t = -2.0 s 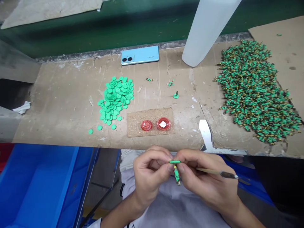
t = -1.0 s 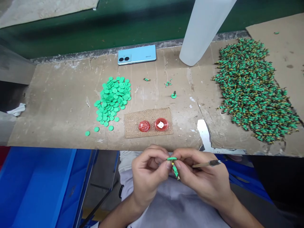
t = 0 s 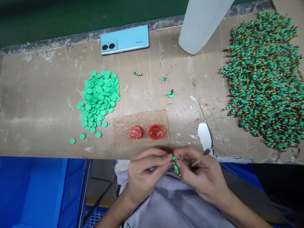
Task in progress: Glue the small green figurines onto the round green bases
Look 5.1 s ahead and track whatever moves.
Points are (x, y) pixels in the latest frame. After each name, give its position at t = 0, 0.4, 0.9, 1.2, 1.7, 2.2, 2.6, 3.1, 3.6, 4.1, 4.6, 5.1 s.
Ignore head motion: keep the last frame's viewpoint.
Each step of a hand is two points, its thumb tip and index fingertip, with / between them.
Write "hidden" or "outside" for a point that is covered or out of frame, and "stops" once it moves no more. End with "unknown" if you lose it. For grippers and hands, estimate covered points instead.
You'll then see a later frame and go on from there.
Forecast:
green figurine on round green base: (175, 165) (173, 167) (179, 163) (183, 157) (180, 157) stops
thin wooden glue applicator with needle tip: (200, 158) (198, 152) (239, 151) (234, 151) (231, 166) (223, 175) (220, 176) (210, 183) (215, 180) (217, 167) (183, 156) (174, 152)
left hand: (173, 163)/(176, 161) (170, 163)/(174, 156) (175, 163)/(179, 160) (180, 158)/(181, 154) (176, 158)/(179, 154) (174, 157)/(178, 155) (173, 156)/(178, 158) (171, 158)/(178, 162) (172, 157)/(178, 167) (174, 157)/(177, 163) (174, 156)/(178, 160) (173, 158)/(179, 164)
right hand: (172, 160)/(175, 171) (172, 162)/(172, 168) (222, 151)/(199, 155) (217, 151)/(206, 152) (205, 162)/(195, 159) (202, 171)/(193, 166) (200, 170)/(191, 164) (192, 173)/(187, 169) (191, 166)/(185, 163) (207, 163)/(190, 160) (249, 176)/(233, 192) (220, 171)/(212, 189)

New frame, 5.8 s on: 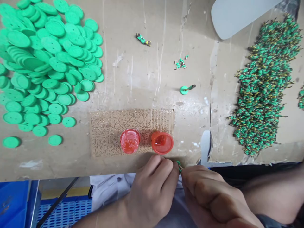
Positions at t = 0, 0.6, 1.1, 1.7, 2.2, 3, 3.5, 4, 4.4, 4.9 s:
green figurine on round green base: (180, 167) (182, 170) outside outside outside (185, 208) (182, 209) (185, 225) (178, 218) (178, 218)
thin wooden glue applicator with needle tip: (199, 181) (212, 190) outside outside outside outside outside outside outside outside
left hand: (174, 172)/(178, 173) (178, 170)/(183, 172) outside outside outside/(194, 221) outside/(191, 216) (186, 224)/outside (186, 227)/outside (180, 225)/outside outside

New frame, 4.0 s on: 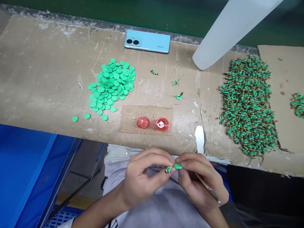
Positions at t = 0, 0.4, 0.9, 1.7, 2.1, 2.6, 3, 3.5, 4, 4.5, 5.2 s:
green figurine on round green base: (173, 168) (169, 165) (169, 165) (171, 161) (176, 164) (174, 168) (174, 167) (173, 165) (173, 166) (171, 166) (171, 169)
thin wooden glue applicator with needle tip: (206, 186) (209, 191) (203, 203) (202, 191) (215, 195) (212, 193) (216, 193) (211, 191) (209, 192) (206, 206) (198, 215)
left hand: (174, 170)/(176, 168) (170, 168)/(173, 165) (174, 172)/(174, 167) (166, 162)/(174, 161) (174, 166)/(173, 155) (180, 173)/(172, 163) (176, 173)/(173, 164) (174, 168)/(172, 163) (171, 168)/(171, 163) (164, 166)/(172, 162) (167, 168)/(173, 166)
right hand: (179, 165)/(180, 167) (179, 166)/(176, 168) (181, 170)/(173, 171) (173, 168)/(173, 167) (182, 170)/(182, 169) (179, 173)/(177, 173) (179, 171)/(179, 171) (181, 169)/(179, 171) (181, 168)/(178, 170) (180, 174)/(176, 178) (177, 185)/(169, 182)

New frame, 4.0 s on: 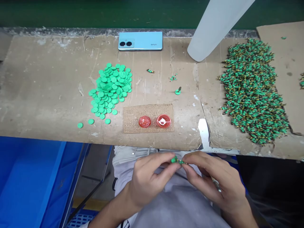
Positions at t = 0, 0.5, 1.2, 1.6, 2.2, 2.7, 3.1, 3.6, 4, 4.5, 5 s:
green figurine on round green base: (178, 161) (176, 161) (176, 165) (175, 167) (176, 169) (174, 170) (177, 173) (179, 174) (181, 175) (182, 175) (185, 173)
thin wooden glue applicator with needle tip: (216, 184) (214, 198) (207, 207) (207, 207) (210, 217) (208, 217) (222, 211) (218, 201) (215, 207) (214, 213) (216, 198)
left hand: (176, 163)/(176, 158) (169, 162)/(176, 157) (172, 164)/(177, 161) (172, 166)/(175, 165) (172, 167)/(178, 167) (172, 168)/(175, 169) (174, 169)/(179, 168) (173, 169)/(181, 166) (174, 171)/(183, 166) (172, 169)/(182, 166) (176, 171)/(185, 164)
right hand: (186, 163)/(183, 164) (186, 169)/(182, 172) (183, 179)/(175, 177) (184, 183)/(174, 180) (185, 183)/(172, 180) (184, 184)/(171, 182) (186, 181)/(181, 178) (184, 183)/(180, 179) (185, 179)/(181, 181) (187, 183)/(182, 183) (186, 177)/(185, 178)

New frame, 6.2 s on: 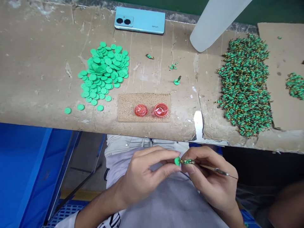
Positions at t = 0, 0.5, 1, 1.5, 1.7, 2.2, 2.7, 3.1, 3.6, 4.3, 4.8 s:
green figurine on round green base: (183, 161) (181, 166) (181, 170) (182, 172) (183, 174) (183, 176) (184, 177) (183, 178) stops
thin wooden glue applicator with needle tip: (214, 170) (209, 164) (204, 160) (203, 160) (203, 161) (205, 164) (206, 163) (205, 165) (205, 168) stops
left hand: (184, 169)/(185, 159) (188, 178)/(178, 169) (186, 180)/(178, 175) (181, 181)/(177, 177) (182, 182)/(178, 180) (183, 183)/(179, 183) (185, 184)/(180, 185) (183, 183)/(179, 186) (179, 183)/(175, 188) (181, 183)/(177, 186) (181, 185)/(176, 185)
right hand: (184, 163)/(185, 165) (182, 164)/(181, 167) (184, 167)/(181, 170) (185, 171)/(182, 172) (185, 174)/(184, 175) (187, 179)/(184, 176) (188, 173)/(185, 172) (187, 174)/(182, 172) (185, 176)/(181, 175) (186, 175)/(181, 173) (184, 174)/(179, 172)

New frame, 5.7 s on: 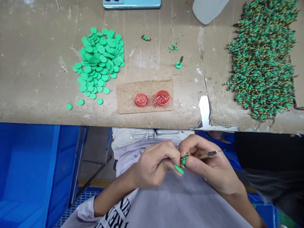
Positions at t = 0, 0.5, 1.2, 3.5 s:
green figurine on round green base: (182, 165) (184, 159) (183, 162) hidden
thin wooden glue applicator with needle tip: (208, 155) (209, 148) (210, 149) hidden
left hand: (183, 168)/(177, 172) (189, 169)/(180, 167) (186, 171)/(176, 170) unknown
right hand: (186, 161)/(183, 160) (188, 153)/(184, 151) (186, 158)/(183, 152) outside

